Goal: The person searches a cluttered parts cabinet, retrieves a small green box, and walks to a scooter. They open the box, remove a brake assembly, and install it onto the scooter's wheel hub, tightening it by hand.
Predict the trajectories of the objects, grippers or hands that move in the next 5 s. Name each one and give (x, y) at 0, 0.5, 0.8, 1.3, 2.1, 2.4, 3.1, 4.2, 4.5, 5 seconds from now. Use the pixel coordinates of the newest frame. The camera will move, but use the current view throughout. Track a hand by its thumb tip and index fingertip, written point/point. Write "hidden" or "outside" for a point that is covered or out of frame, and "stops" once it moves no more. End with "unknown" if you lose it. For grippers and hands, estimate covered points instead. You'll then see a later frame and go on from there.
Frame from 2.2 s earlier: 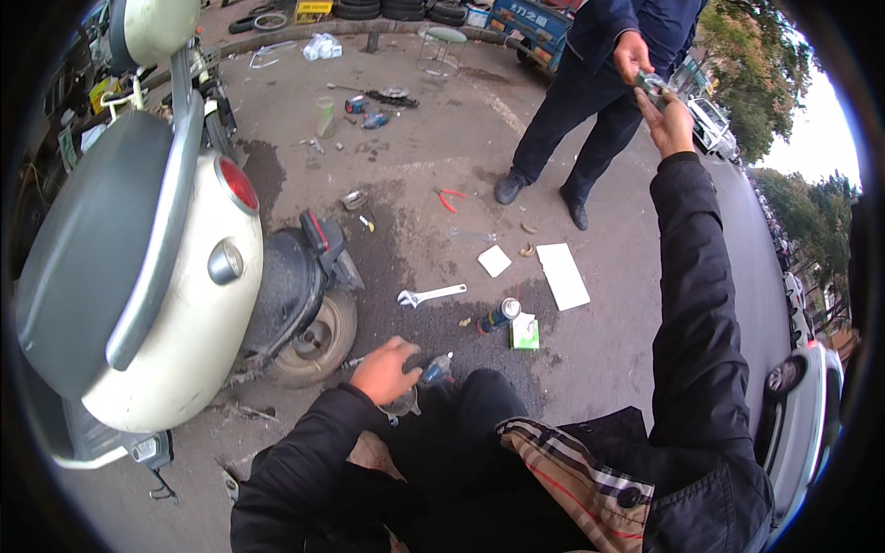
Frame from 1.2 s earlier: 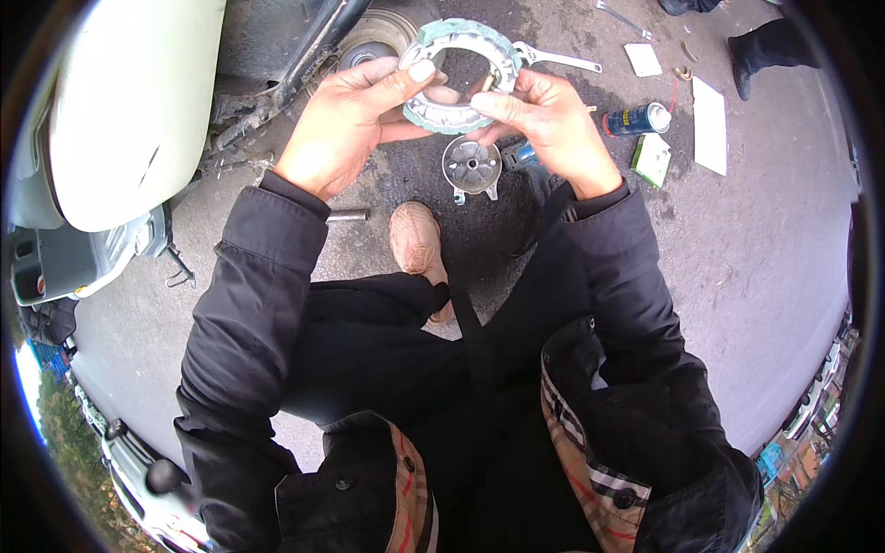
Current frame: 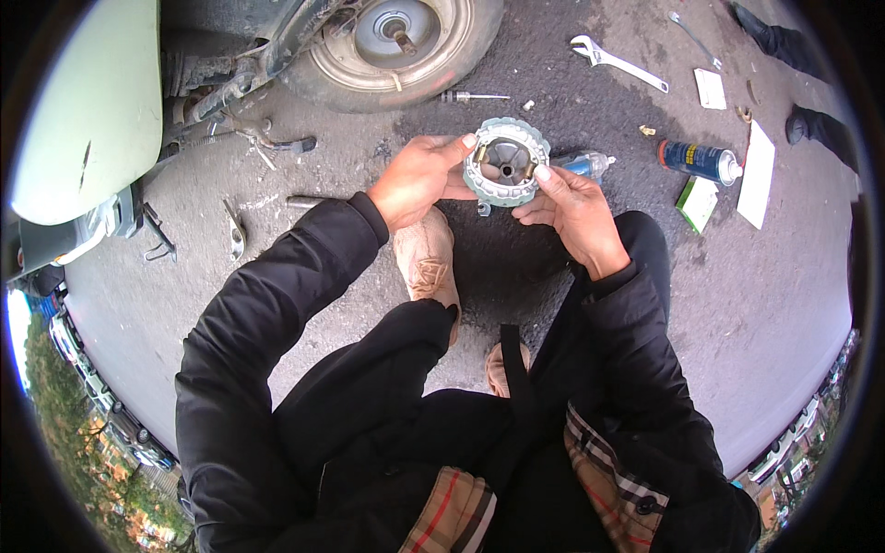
green and silver brake shoe ring: (506, 162) (473, 225) (532, 151) (578, 115) (556, 126) (531, 140) (481, 211) (502, 186) (488, 180) (492, 176)
round metal brake backing plate: (506, 167) (506, 167) (506, 167) (505, 169) (475, 173) stops
left hand: (474, 136)/(489, 150) (441, 207)/(446, 216) (444, 197)/(440, 193) (488, 189)/(471, 200) (507, 245)/(500, 257) (445, 176)/(440, 181) (450, 210)/(459, 209) (479, 192)/(484, 190) (479, 183)/(473, 188) (497, 171)/(482, 188)
right hand: (543, 168)/(522, 175) (498, 233)/(491, 241) (553, 170)/(547, 173) (595, 138)/(582, 140) (574, 146)/(563, 148) (548, 163)/(536, 162) (510, 203)/(504, 192) (518, 165)/(516, 162) (504, 165)/(510, 161) (503, 169)/(521, 157)

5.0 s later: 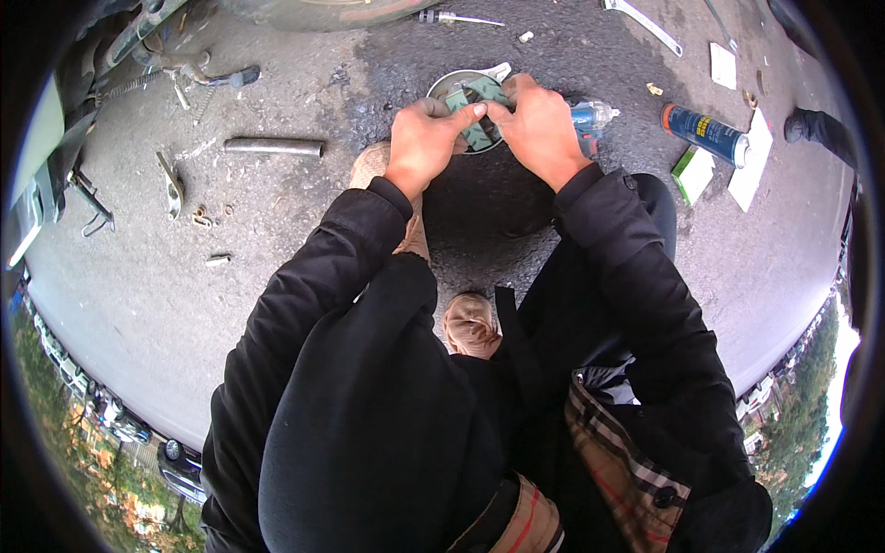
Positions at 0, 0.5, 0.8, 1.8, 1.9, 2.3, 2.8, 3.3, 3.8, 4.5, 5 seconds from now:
green and silver brake shoe ring: (474, 113) (471, 113) (468, 115) (465, 116) (463, 117) (459, 119) stops
round metal brake backing plate: (466, 105) (466, 105) (466, 105) (466, 105) (466, 105) (466, 105) (466, 105) (466, 105) (466, 105) (465, 127) (464, 128)
left hand: (482, 108)/(460, 127) (471, 109)/(456, 126) (467, 111)/(454, 127) (460, 116)/(448, 129) (459, 115)/(449, 129) (455, 117)/(443, 131) (455, 116)/(448, 127) (453, 122)/(446, 132) (452, 119)/(444, 127) (460, 121)/(439, 123) (467, 116)/(434, 129)
right hand: (489, 106)/(511, 94) (484, 107)/(509, 101) (481, 107)/(504, 100) (474, 106)/(493, 94) (472, 107)/(491, 93) (469, 112)/(485, 95) (465, 112)/(483, 95) (465, 112)/(481, 95) (465, 110)/(485, 94) (470, 126)/(486, 129) (471, 123)/(480, 127)

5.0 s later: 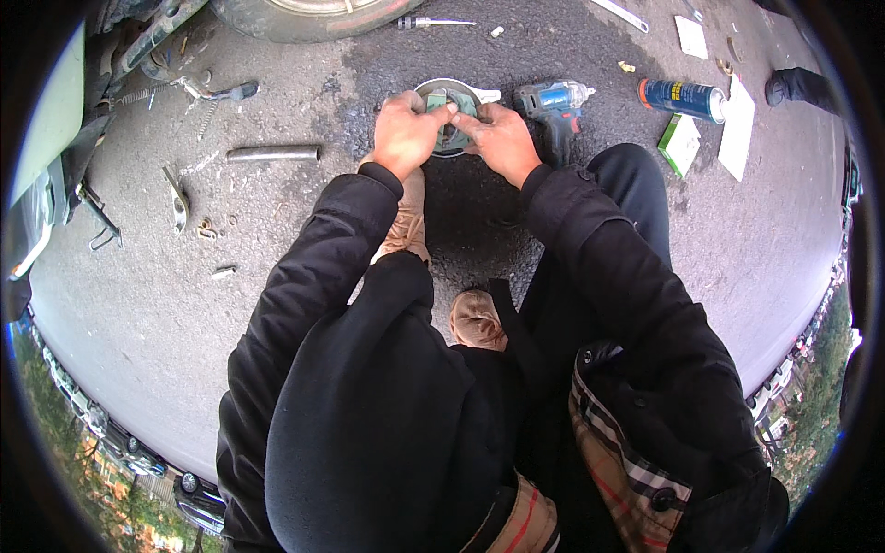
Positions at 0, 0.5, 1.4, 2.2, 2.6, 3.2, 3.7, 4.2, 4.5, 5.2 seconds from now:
green and silver brake shoe ring: (448, 119) (443, 119) (452, 120) (449, 122) (446, 122) (446, 121) (447, 120) (452, 122) (453, 122) (463, 134)
left hand: (451, 110)/(422, 126) (438, 107)/(414, 124) (448, 113)/(423, 121) (448, 116)/(425, 124) (442, 117)/(424, 128) (424, 123)/(404, 110) (424, 115)/(408, 104) (430, 109)/(414, 101) (436, 100)/(419, 99) (451, 137)/(441, 108)
right hand: (455, 116)/(465, 122) (453, 112)/(463, 120) (468, 126)/(466, 119) (464, 126)/(470, 121) (466, 118)/(471, 122) (464, 115)/(480, 120) (470, 114)/(501, 106) (474, 116)/(492, 110) (474, 123)/(489, 118) (483, 137)/(488, 90)

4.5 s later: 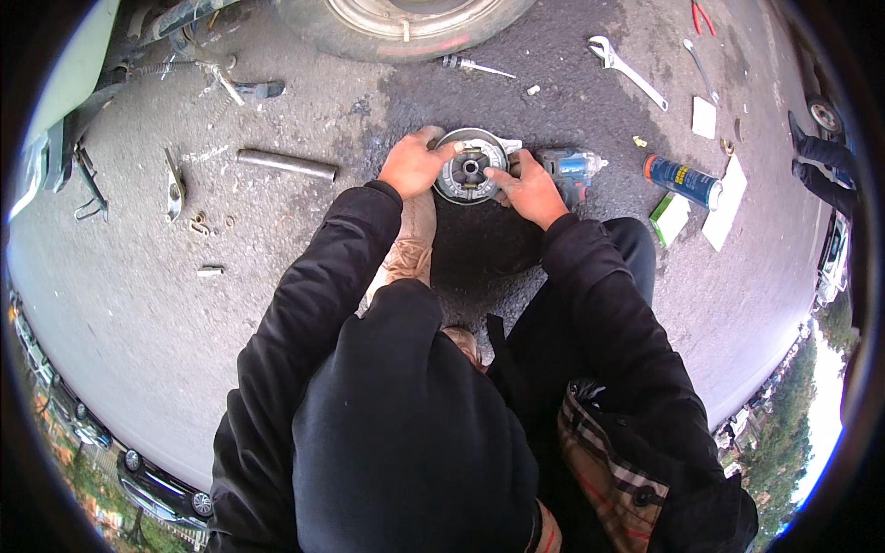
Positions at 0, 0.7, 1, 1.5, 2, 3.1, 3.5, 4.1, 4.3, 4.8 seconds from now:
green and silver brake shoe ring: (470, 167) (483, 186) (479, 188) (475, 186) (477, 169) (484, 161) (486, 160) (595, 92) (672, 110) (643, 94)
round metal brake backing plate: (470, 166) (479, 182) (475, 184) (473, 185) (475, 171) (481, 163) (483, 162) (643, 118) (734, 162) (693, 127)
left hand: (462, 146)/(442, 138) (473, 189)/(467, 156) (472, 193)/(470, 158) (465, 171)/(461, 152) (469, 160)/(460, 145) (477, 178)/(465, 129) (474, 179)/(464, 128) (542, 143)/(563, 15) (621, 143)/outside (600, 123)/outside
right hand: (490, 172)/(503, 168) (500, 192)/(514, 148) (492, 195)/(498, 165) (493, 180)/(519, 133) (496, 200)/(515, 143) (497, 194)/(511, 137) (489, 197)/(514, 141) (566, 169)/(589, 73) (628, 174)/(665, 79) (625, 163)/(655, 76)

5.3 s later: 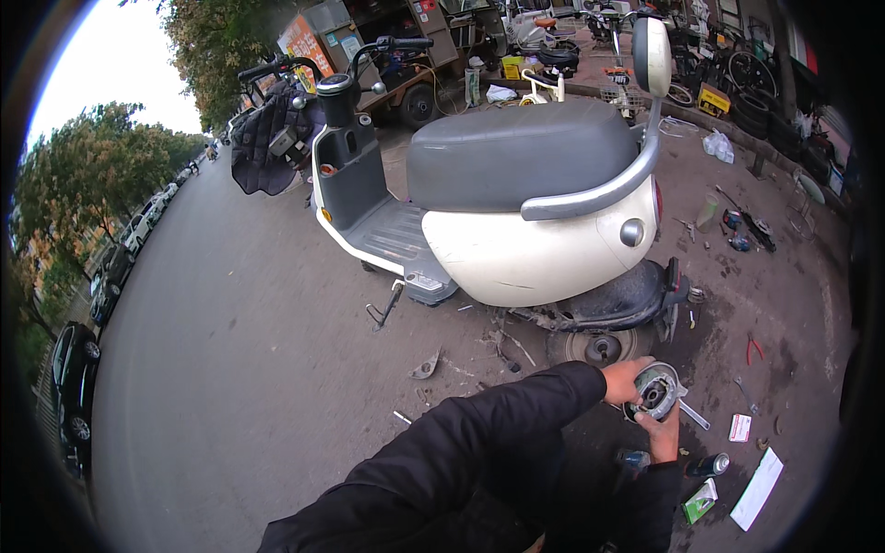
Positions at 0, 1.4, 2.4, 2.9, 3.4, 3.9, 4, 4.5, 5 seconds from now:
green and silver brake shoe ring: (654, 393) (735, 352) (713, 405) (716, 414) (698, 414) (626, 424) (612, 424) (611, 433) (612, 433)
round metal brake backing plate: (657, 390) (742, 350) (719, 404) (722, 412) (700, 415) (626, 423) (612, 423) (612, 431) (613, 431)
left hand: (636, 401)/(653, 358) (369, 151)/(364, 129) (380, 161)/(371, 137) (424, 91)/(416, 61) (652, 431)/(664, 425) (611, 433)/(617, 426) (599, 433)/(604, 426) (596, 444)/(604, 435) (598, 443)/(606, 430)
right hand: (639, 418)/(664, 384) (735, 369)/(728, 358) (692, 425)/(701, 420) (691, 442)/(694, 435) (688, 429)/(698, 413) (614, 443)/(637, 430) (605, 444)/(622, 430) (604, 449)/(622, 438) (603, 448)/(627, 438)

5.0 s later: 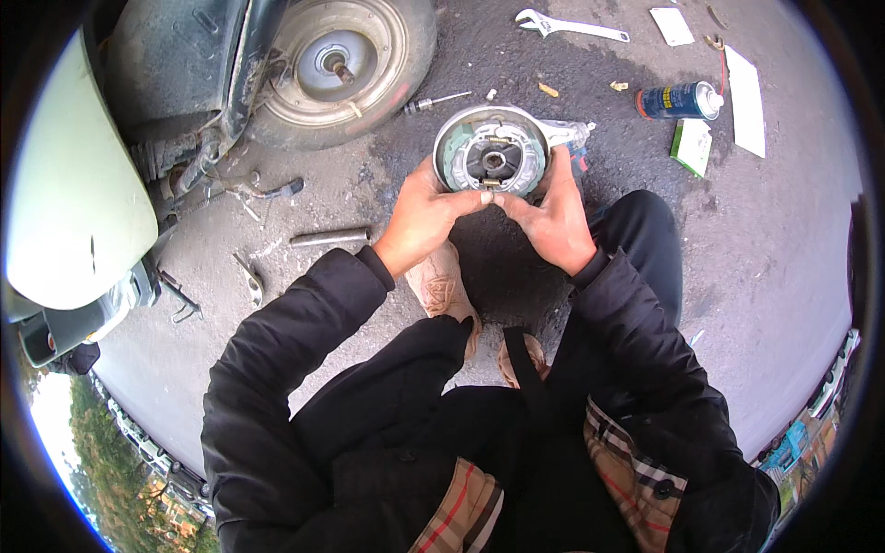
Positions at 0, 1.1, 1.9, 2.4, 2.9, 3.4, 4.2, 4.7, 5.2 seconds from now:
green and silver brake shoe ring: (492, 158) (504, 170) (477, 174) (444, 152) (432, 153) (441, 158) (446, 161) (451, 158) (442, 163)
round metal brake backing plate: (491, 153) (505, 156) (478, 174) (455, 148) (450, 148) (455, 155) (460, 159) (465, 154) (455, 163)
left hand: (485, 194)/(479, 157) (487, 158)/(477, 146) (453, 155)/(450, 148) (433, 135)/(430, 116) (461, 163)/(419, 90) (476, 183)/(426, 92) (481, 190)/(433, 109) (485, 190)/(437, 109) (468, 190)/(431, 119)
right hand: (500, 193)/(524, 145) (519, 152)/(527, 139) (499, 184)/(507, 160) (482, 210)/(484, 165) (512, 159)/(474, 183) (504, 174)/(485, 170) (505, 192)/(484, 176) (507, 189)/(481, 174) (492, 196)/(496, 161)

